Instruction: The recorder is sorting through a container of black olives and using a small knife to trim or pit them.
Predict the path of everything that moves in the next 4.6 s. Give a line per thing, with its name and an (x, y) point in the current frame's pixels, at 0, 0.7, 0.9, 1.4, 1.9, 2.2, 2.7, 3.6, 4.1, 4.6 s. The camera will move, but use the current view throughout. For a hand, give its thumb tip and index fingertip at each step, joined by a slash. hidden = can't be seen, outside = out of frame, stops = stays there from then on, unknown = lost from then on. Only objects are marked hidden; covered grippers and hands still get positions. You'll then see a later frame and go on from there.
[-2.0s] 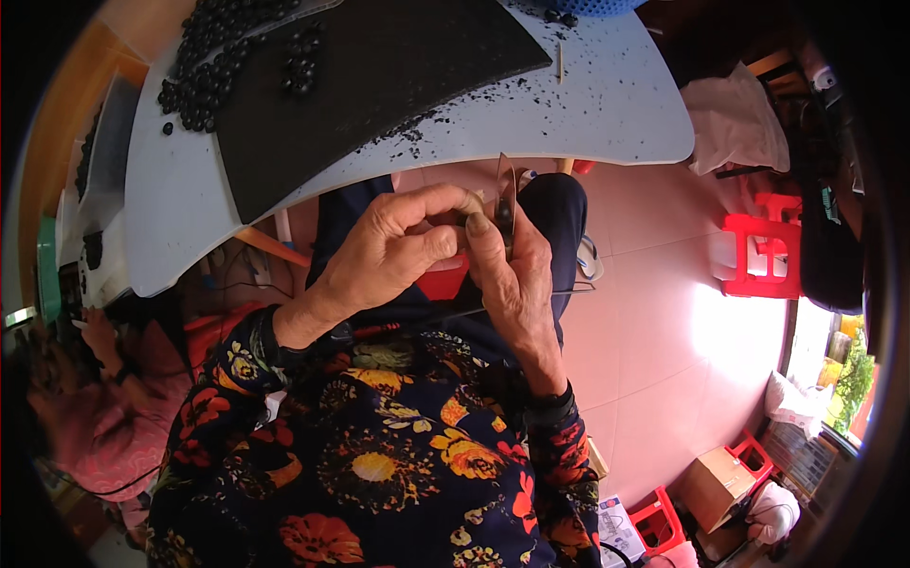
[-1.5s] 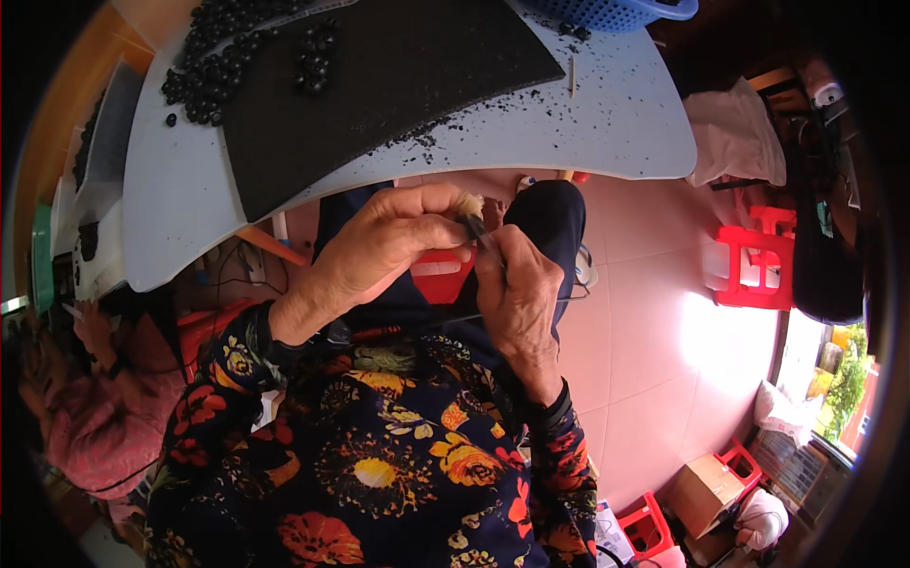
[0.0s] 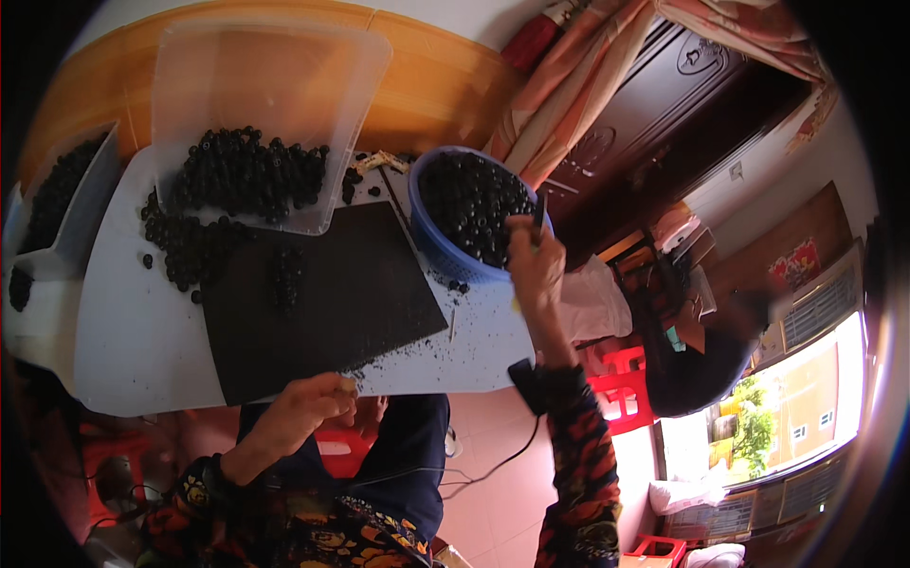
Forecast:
small knife with yellow-green handle: (537, 227) (442, 227) (339, 285) (304, 316) (383, 405) (402, 437) (423, 433) (403, 439) (401, 442) (414, 453)
black olive: hidden hidden hidden (296, 320) (353, 391) (378, 413) (393, 421) (398, 422) (400, 429) (407, 442)
left hand: (345, 403)/(356, 403) (333, 408)/(345, 411) (327, 406)/(340, 409) (312, 397)/(324, 399) (338, 395)/(348, 377) (373, 421)/(379, 407) (388, 428)/(396, 411) (394, 426)/(403, 421) (388, 430)/(401, 425) (397, 445)/(410, 438)
right hand: (520, 230)/(514, 227) (421, 237)/(422, 235) (330, 295)/(333, 283) (301, 325)/(309, 316) (355, 401)/(353, 384) (390, 427)/(385, 409) (404, 423)/(390, 415) (388, 434)/(405, 439) (393, 440)/(405, 443) (403, 443)/(411, 451)

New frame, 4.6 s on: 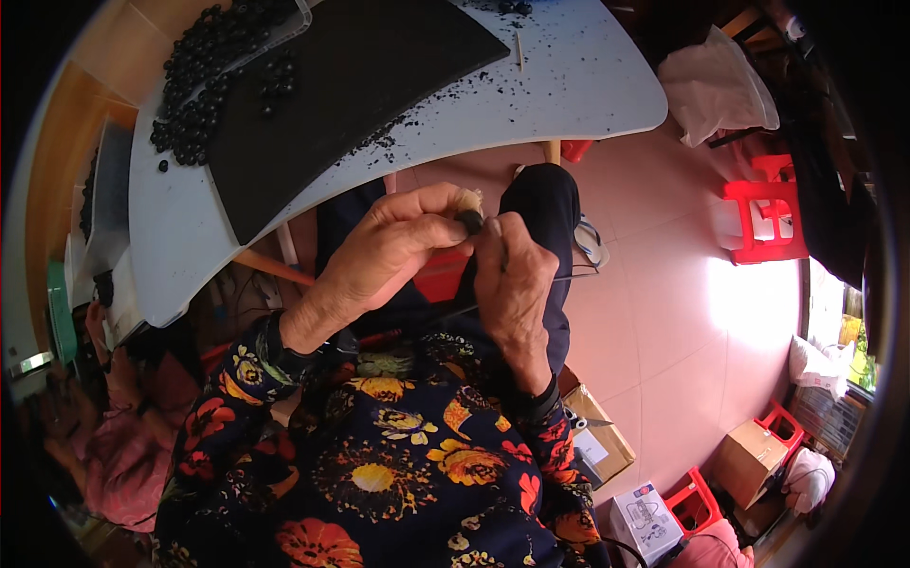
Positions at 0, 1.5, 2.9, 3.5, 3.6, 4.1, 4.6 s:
small knife with yellow-green handle: (499, 244) (481, 242) (514, 253) (482, 243) (512, 240) (477, 239) hidden
left hand: (453, 230)/(477, 216) (449, 240)/(469, 229) (455, 229)/(482, 216) (450, 243)/(469, 235) (449, 240)/(467, 236) (413, 248)/(440, 208) (372, 233)/(393, 223)
right hand: (480, 230)/(493, 241) (476, 237)/(488, 237) (496, 240)/(501, 244) (478, 243)/(489, 248) (487, 238)/(489, 244) (448, 234)/(431, 224) outside

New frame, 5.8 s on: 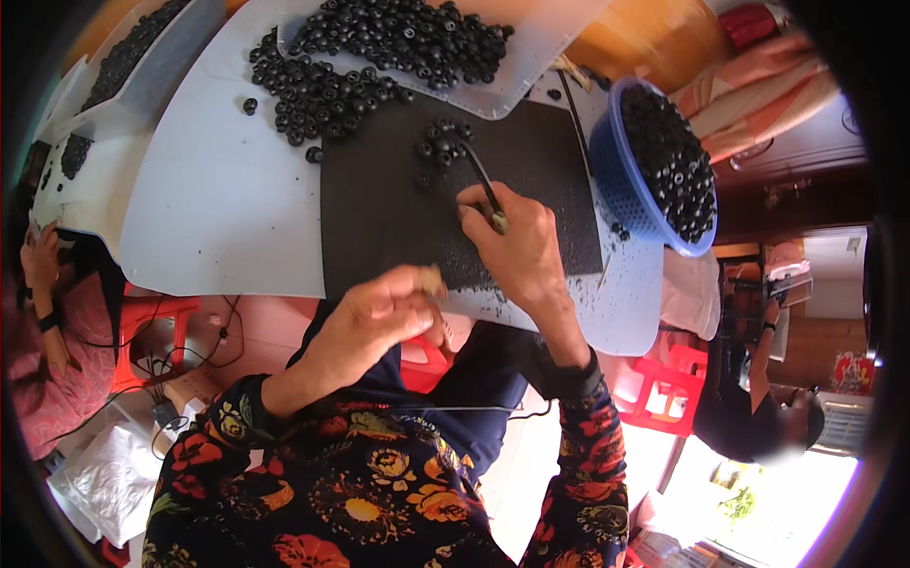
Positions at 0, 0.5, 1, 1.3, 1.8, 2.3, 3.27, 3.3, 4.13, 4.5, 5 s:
small knife with yellow-green handle: (493, 204) (545, 351) (550, 385) (541, 390) (498, 399) (498, 400) (534, 398) (530, 397) (494, 376) (541, 404) (561, 407)
black olive: hidden (503, 343) (511, 367) (506, 373) (509, 381) (508, 383) (510, 388) (510, 387) (505, 392) (518, 384) (535, 391)
left hand: (428, 314)/(444, 296) (488, 353)/(503, 339) (506, 375)/(515, 361) (500, 377)/(509, 362) (501, 381)/(511, 378) (500, 385)/(511, 380) (506, 393)/(512, 383) (507, 392)/(512, 385) (499, 388)/(510, 387) (512, 395)/(523, 380) (525, 401)/(536, 380)
right hand: (474, 213)/(473, 205) (515, 346)/(507, 346) (532, 375)/(514, 376) (522, 380)/(507, 380) (483, 388)/(503, 387) (487, 389)/(504, 393) (519, 387)/(508, 392) (518, 385)/(509, 390) (490, 376)/(494, 381) (526, 392)/(513, 387) (540, 399)/(531, 392)

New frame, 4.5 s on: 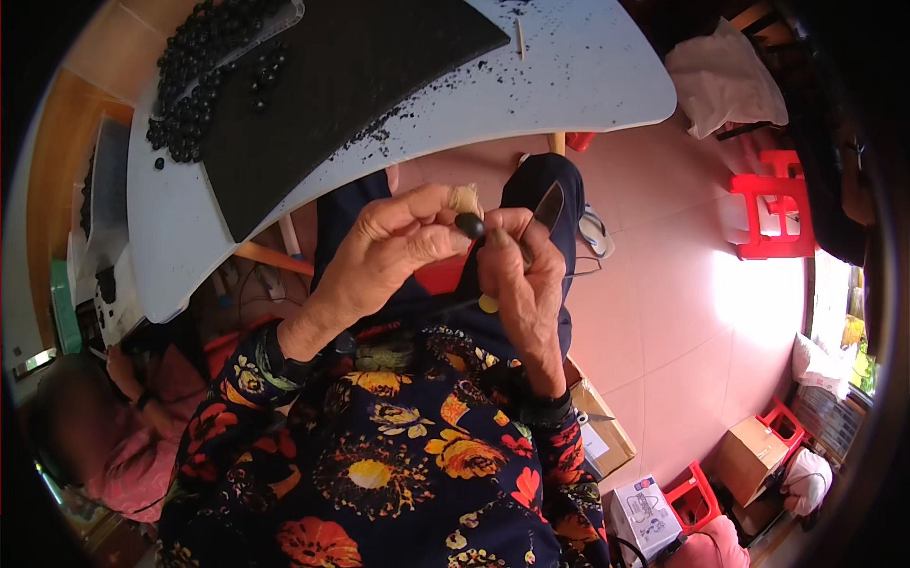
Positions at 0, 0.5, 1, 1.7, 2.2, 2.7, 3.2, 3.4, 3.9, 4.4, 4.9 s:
small knife with yellow-green handle: (530, 241) (544, 231) (540, 229) (543, 227) (486, 253) (481, 235) (510, 227) (512, 228) (504, 231) (514, 204) (585, 10)
black olive: (469, 226) (482, 222) (477, 221) (479, 225) (469, 229) (459, 234) (453, 230) (456, 230) (451, 221) (444, 208) (524, 27)
left hand: (454, 241)/(471, 217) (464, 240)/(480, 209) (464, 231)/(482, 213) (461, 236)/(481, 223) (448, 232)/(474, 221) (442, 241)/(466, 230) (445, 246)/(463, 226) (444, 240)/(459, 216) (438, 232)/(456, 212) (424, 208)/(452, 198) (395, 217)/(428, 199)
right hand: (492, 232)/(478, 234) (493, 230)/(489, 228) (495, 225)/(486, 229) (501, 224)/(490, 231) (459, 245)/(479, 230) (466, 237)/(481, 237) (473, 220)/(460, 236) (476, 224)/(463, 240) (468, 227)/(457, 239) (468, 213)/(458, 205) (542, 20)/(517, 22)

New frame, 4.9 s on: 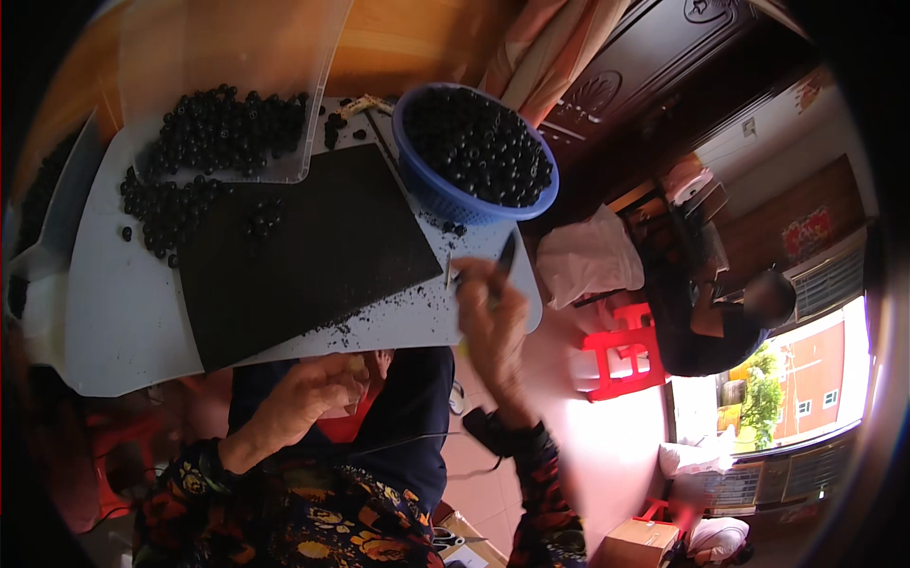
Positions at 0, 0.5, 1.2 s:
small knife with yellow-green handle: (499, 275) (530, 110) (293, 227)
left hand: (355, 389)/(372, 379) (320, 373)/(335, 370) (305, 360)/(317, 364)
right hand: (472, 279)/(456, 273) (513, 112)/(522, 120) (282, 244)/(281, 228)

